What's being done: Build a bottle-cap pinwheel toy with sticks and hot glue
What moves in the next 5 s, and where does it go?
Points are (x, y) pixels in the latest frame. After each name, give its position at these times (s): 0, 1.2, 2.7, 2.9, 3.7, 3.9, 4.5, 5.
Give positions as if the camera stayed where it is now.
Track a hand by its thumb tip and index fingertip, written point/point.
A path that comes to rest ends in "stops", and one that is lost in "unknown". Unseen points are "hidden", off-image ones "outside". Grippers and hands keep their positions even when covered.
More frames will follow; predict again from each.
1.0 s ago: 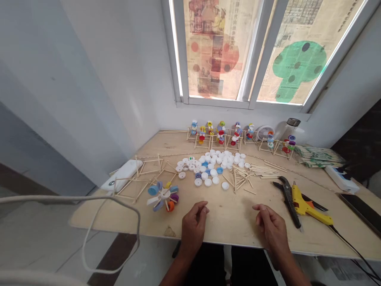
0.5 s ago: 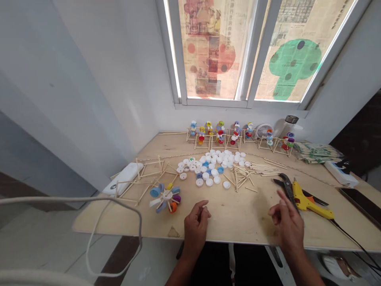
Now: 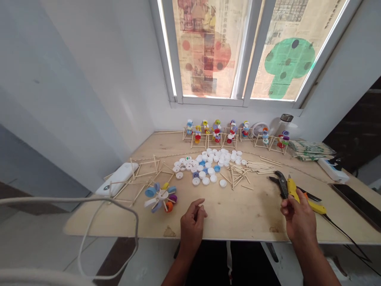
left hand: (203, 207)/(204, 201) (204, 207)/(205, 201) (222, 206)/(225, 207) (218, 206)/(221, 205) (217, 207)/(221, 208) (217, 207)/(220, 208) (223, 200)/(226, 206) (216, 196)/(218, 197)
right hand: (285, 195)/(296, 187) (288, 200)/(299, 193) (272, 156)/(272, 147) (273, 142)/(277, 134) (240, 206)/(235, 209) (240, 207)/(235, 208) (247, 195)/(247, 207) (244, 205)/(241, 211)

